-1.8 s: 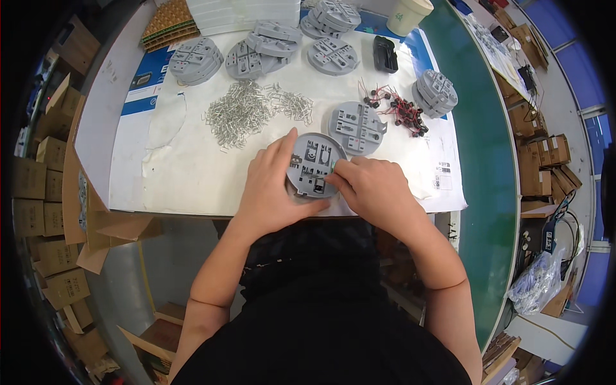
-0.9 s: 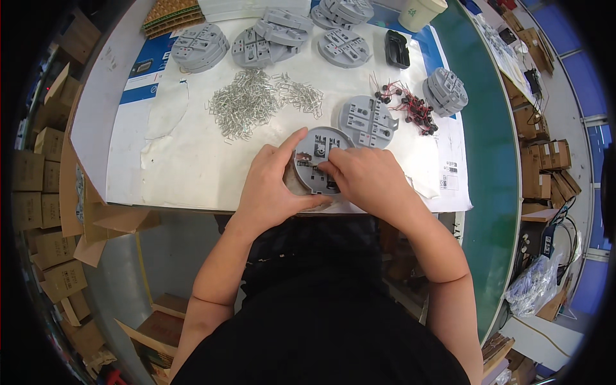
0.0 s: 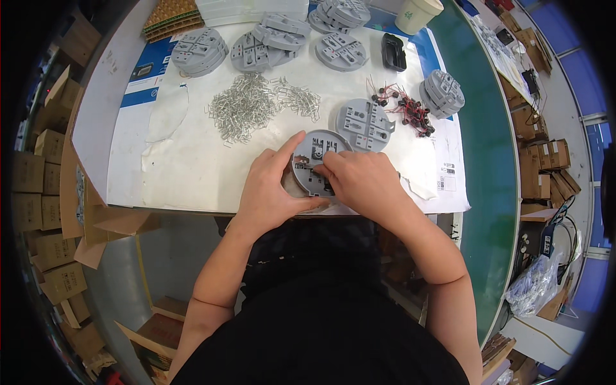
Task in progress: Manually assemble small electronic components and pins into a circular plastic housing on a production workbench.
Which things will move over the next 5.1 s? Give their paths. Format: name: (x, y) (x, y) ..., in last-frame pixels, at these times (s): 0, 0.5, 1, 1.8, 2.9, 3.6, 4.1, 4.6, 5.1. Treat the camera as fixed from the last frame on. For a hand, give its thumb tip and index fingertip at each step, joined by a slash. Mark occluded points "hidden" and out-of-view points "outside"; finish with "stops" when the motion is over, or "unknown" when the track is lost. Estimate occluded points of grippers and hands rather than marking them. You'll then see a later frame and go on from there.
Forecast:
round gray plastic housing: (321, 164) (320, 164) (318, 164) (336, 167) (506, 226) stops
round gray plastic housing: (445, 90) (445, 90) (445, 90) (445, 90) (446, 86) (313, 163) stops
slim metal hand tool: hidden hidden (402, 167) hidden hidden (312, 101) (331, 83) (337, 86) (337, 102)
small green block: hidden hidden hidden hidden (278, 159) (284, 131) (297, 150) hidden hidden
left hand: (320, 202)/(302, 134) (320, 203)/(303, 134) (321, 201)/(304, 134) (300, 184)/(294, 138) (286, 173)/(283, 152) (305, 198)/(297, 134) (316, 200)/(304, 141) (319, 199)/(303, 140) (321, 196)/(304, 139)
right hand: (322, 169)/(336, 171) (321, 169)/(334, 171) (313, 170)/(332, 171) (321, 192)/(329, 175) (450, 91)/(451, 88) (319, 114)/(327, 112) (328, 107)/(328, 105) (330, 112)/(327, 105) (326, 124)/(331, 122)

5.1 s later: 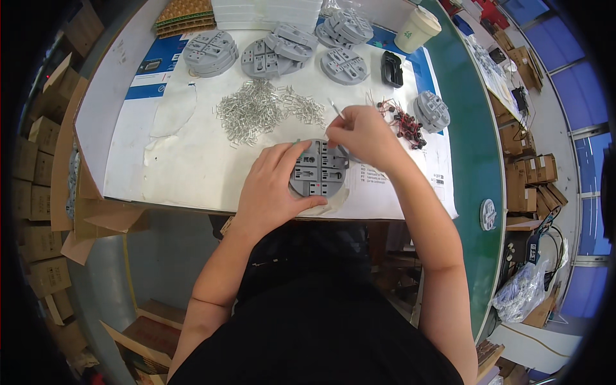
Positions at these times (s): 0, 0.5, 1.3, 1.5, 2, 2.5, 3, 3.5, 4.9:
slim metal hand tool: (339, 113) (338, 123) (336, 177) (332, 190) (325, 192) (383, 100) (376, 139) (365, 178) (400, 167)
small green block: hidden hidden (304, 152) (311, 151) (327, 146) (321, 148) (328, 145) (328, 145) (329, 154)
small black component with red wires: hidden hidden hidden hidden hidden (375, 112) (359, 137) (334, 170) (336, 179)
right hand: (328, 133)/(332, 131) (330, 142)/(340, 142) (332, 171)/(331, 153) (330, 175)/(331, 156) (323, 175)/(327, 158) (383, 110)/(384, 108) (358, 143)/(364, 131) (337, 179)/(337, 165) (450, 153)/(379, 168)

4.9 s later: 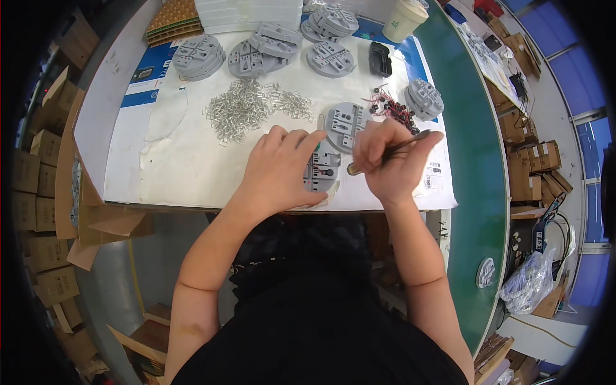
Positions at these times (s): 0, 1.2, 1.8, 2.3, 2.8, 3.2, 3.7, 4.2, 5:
round gray plastic housing: (314, 167) (318, 164) (318, 164) (317, 166) (317, 166) (326, 160) (491, 171) (505, 210) (505, 210)
round gray plastic housing: (425, 97) (425, 97) (425, 97) (425, 97) (425, 97) (425, 97) (425, 97) (421, 91) (302, 171)
slim metal hand tool: (387, 154) (356, 170) (350, 170) (346, 168) (348, 169) (321, 200) (398, 137) (444, 98) (317, 104)
small green block: (318, 147) hidden hidden hidden hidden hidden (281, 157) (277, 155) (293, 156)
left hand: (313, 193)/(321, 137) (310, 201)/(297, 140) (313, 203)/(300, 141) (312, 202)/(299, 142) (306, 200)/(299, 142) (286, 163)/(283, 140) (278, 157)/(280, 148) (288, 178)/(282, 151) (303, 201)/(298, 147)
right hand: (438, 136)/(366, 157) (319, 170)/(333, 172) (312, 169)/(327, 171) (305, 168)/(322, 173) (316, 172)/(329, 171) (331, 172)/(343, 151) (495, 160)/(501, 166) (429, 104)/(432, 102) (323, 122)/(322, 117)

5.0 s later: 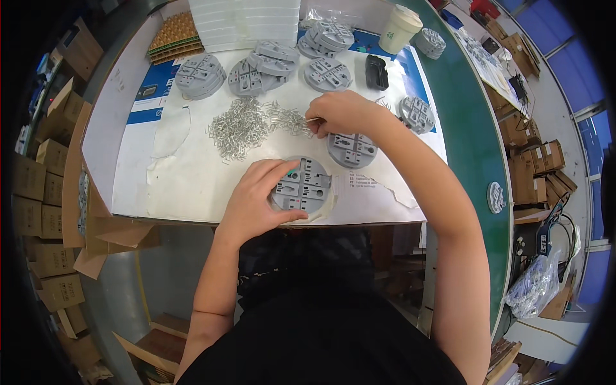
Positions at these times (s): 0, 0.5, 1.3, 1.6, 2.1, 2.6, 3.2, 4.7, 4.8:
slim metal hand tool: (316, 119) (322, 134) (325, 184) (319, 185) (320, 190) (317, 185) (355, 178) (359, 195) (357, 194)
small green block: (292, 172) (301, 171) (300, 167) (299, 163) (302, 156) (303, 154) (316, 158) stops
left hand: (303, 215)/(296, 163) (313, 210)/(303, 162) (308, 192)/(303, 160) (301, 172)/(302, 152) (301, 163)/(304, 147) (302, 163)/(306, 147) (315, 165)/(317, 153) (326, 174)/(327, 176) (326, 177)/(327, 179)
right hand: (321, 137)/(321, 132) (323, 155)/(326, 149) (327, 180)/(317, 157) (325, 184)/(317, 161) (322, 183)/(318, 164) (319, 184)/(319, 161) (347, 167)/(349, 157) (331, 190)/(336, 174) (331, 191)/(336, 177)

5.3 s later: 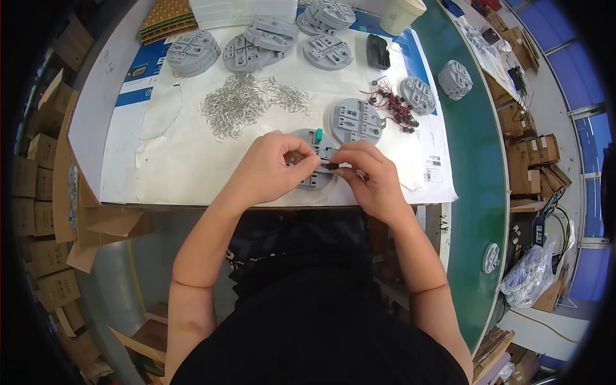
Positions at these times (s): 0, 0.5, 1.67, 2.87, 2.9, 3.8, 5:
round gray plastic housing: (312, 160) (314, 158) (319, 152) (318, 153) (317, 153) (317, 152) (511, 120)
slim metal hand tool: (356, 172) (334, 173) (359, 165) (354, 165) (354, 165) (347, 162) hidden
small green block: (319, 135) (319, 135) hidden hidden hidden hidden (275, 151)
left hand: (316, 166)/(309, 166) (314, 165)/(309, 157) (311, 191)/(296, 128) (313, 192)/(297, 130) (313, 192)/(296, 130) (310, 188)/(296, 128) (281, 156)/(285, 144)
right hand: (340, 172)/(335, 160) (338, 167)/(340, 168) (321, 162)/(333, 165) (313, 159)/(328, 165) (312, 159)/(327, 165) (308, 161)/(317, 163) (482, 120)/(494, 112)

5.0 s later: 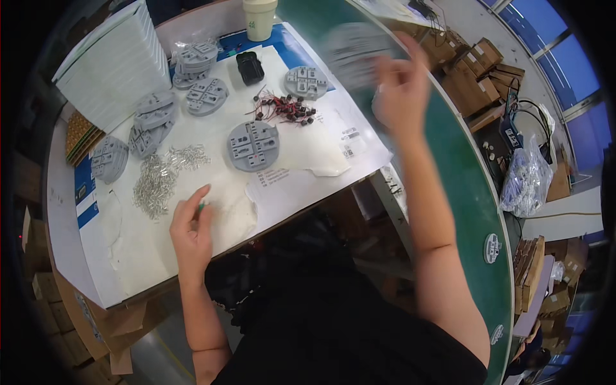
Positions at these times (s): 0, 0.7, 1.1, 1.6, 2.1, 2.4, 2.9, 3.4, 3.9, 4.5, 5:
round gray plastic housing: (358, 55) (416, 166) stops
round gray plastic housing: hidden (410, 109) (225, 209) (195, 222) (197, 216) (200, 212) (196, 215) (197, 216) (201, 207) (220, 199) (220, 202)
slim metal hand tool: hidden hidden (274, 197) (211, 149) (211, 132) (241, 141) (231, 153) (252, 174) (251, 218) (273, 177) (272, 87)
small green block: (201, 207) (203, 215) (193, 189) hidden hidden hidden hidden hidden (210, 187) (216, 183) (221, 180)
left hand: (208, 208)/(207, 196) (207, 216)/(205, 206) (232, 233)/(197, 190) (238, 236)/(212, 195) (238, 233)/(215, 195) (239, 226)/(213, 189) (241, 227)/(214, 191) (241, 230)/(215, 191) (217, 197)/(210, 179) (224, 187)/(221, 173) (230, 186)/(220, 166)
right hand: (377, 68)/(387, 52) (424, 126)/(425, 122) (286, 186)/(272, 186) (224, 154)/(221, 151) (218, 143)/(222, 138) (234, 163)/(243, 157) (231, 168)/(241, 163) (243, 181)/(235, 172) (244, 199)/(235, 183) (257, 175)/(247, 164) (274, 105)/(272, 99)

